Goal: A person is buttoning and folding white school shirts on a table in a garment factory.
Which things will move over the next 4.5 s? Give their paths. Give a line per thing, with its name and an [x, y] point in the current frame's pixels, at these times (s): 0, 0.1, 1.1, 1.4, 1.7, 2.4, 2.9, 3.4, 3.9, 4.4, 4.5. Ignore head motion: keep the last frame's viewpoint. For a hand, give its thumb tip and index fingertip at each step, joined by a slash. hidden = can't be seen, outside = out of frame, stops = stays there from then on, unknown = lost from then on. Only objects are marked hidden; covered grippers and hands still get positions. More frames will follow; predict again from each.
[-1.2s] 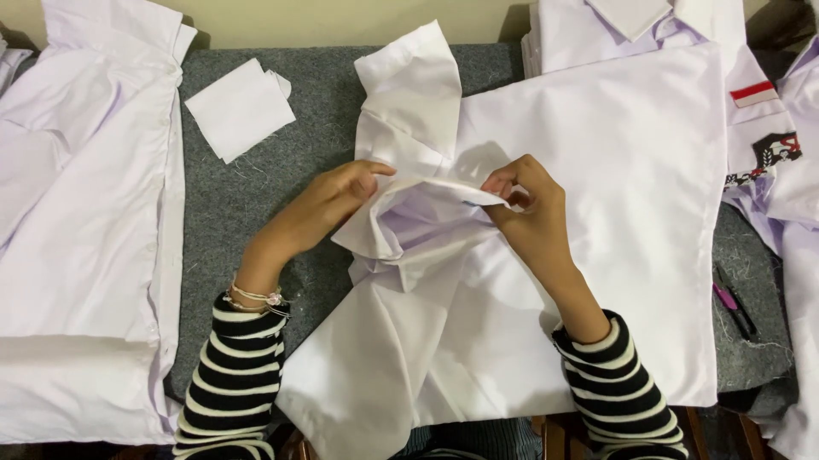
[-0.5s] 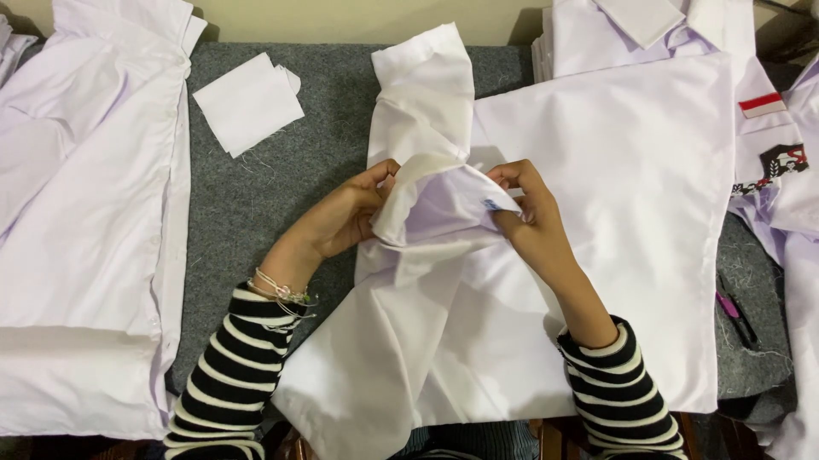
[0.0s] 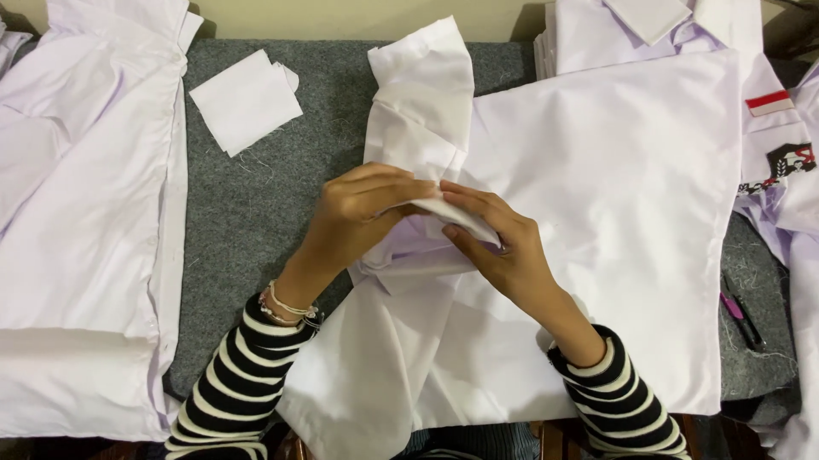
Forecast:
white short-sleeved school shirt: [514, 254] [516, 252] [517, 250] [516, 250] [517, 252] [517, 253] [523, 268] [530, 273] [537, 269] stops
left hand: [434, 209]/[438, 191] [421, 199]/[433, 194] [428, 210]/[437, 205] [424, 199]/[429, 195] [406, 174]/[410, 168] [452, 256]/[434, 260] [510, 324]/[504, 314] [422, 390]/[409, 387] [424, 409]/[409, 401] [537, 199]/[522, 201] [550, 199]/[529, 204]
right hand: [449, 229]/[442, 195] [449, 226]/[443, 199] [465, 214]/[462, 204] [477, 202]/[466, 193] [493, 193]/[463, 211] [478, 201]/[464, 211] [477, 239]/[470, 191] [528, 193]/[520, 181] [533, 207]/[534, 189] [519, 292]/[519, 275] [521, 294]/[518, 280]

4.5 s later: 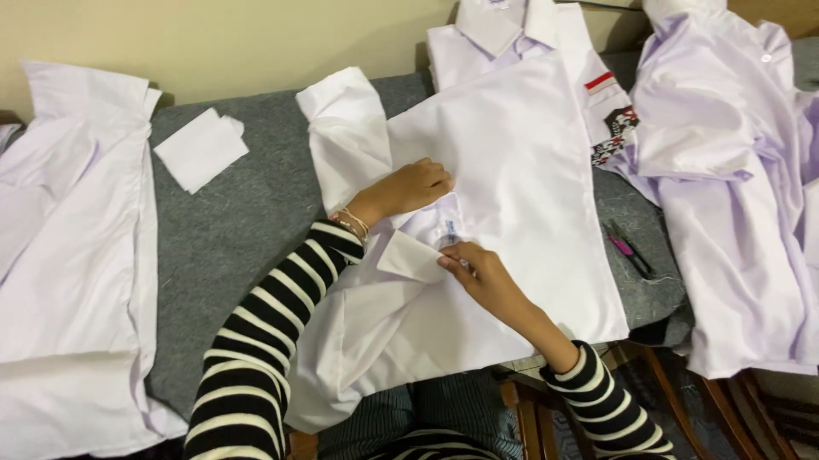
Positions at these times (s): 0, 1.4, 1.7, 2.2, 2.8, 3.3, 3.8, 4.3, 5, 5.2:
white short-sleeved school shirt: [454, 243] [454, 240] [452, 241] [453, 242] [456, 236] [453, 236] [457, 237] [457, 241] [432, 246] [428, 250]
left hand: [454, 186]/[444, 195] [428, 238]/[437, 207] [430, 243]/[438, 207] [433, 245]/[437, 208] [399, 217]/[418, 195] [403, 230]/[409, 210] [407, 235]/[419, 211] [407, 242]/[409, 220] [304, 331]/[310, 326] [264, 343]/[280, 331]
right hand: [441, 263]/[437, 253] [470, 267]/[450, 261] [458, 302]/[447, 275] [453, 274]/[444, 257] [438, 278]/[442, 200] [420, 246]/[417, 206] [414, 251]/[419, 206] [443, 210]/[442, 189] [355, 181]/[329, 169] [354, 182]/[319, 203]

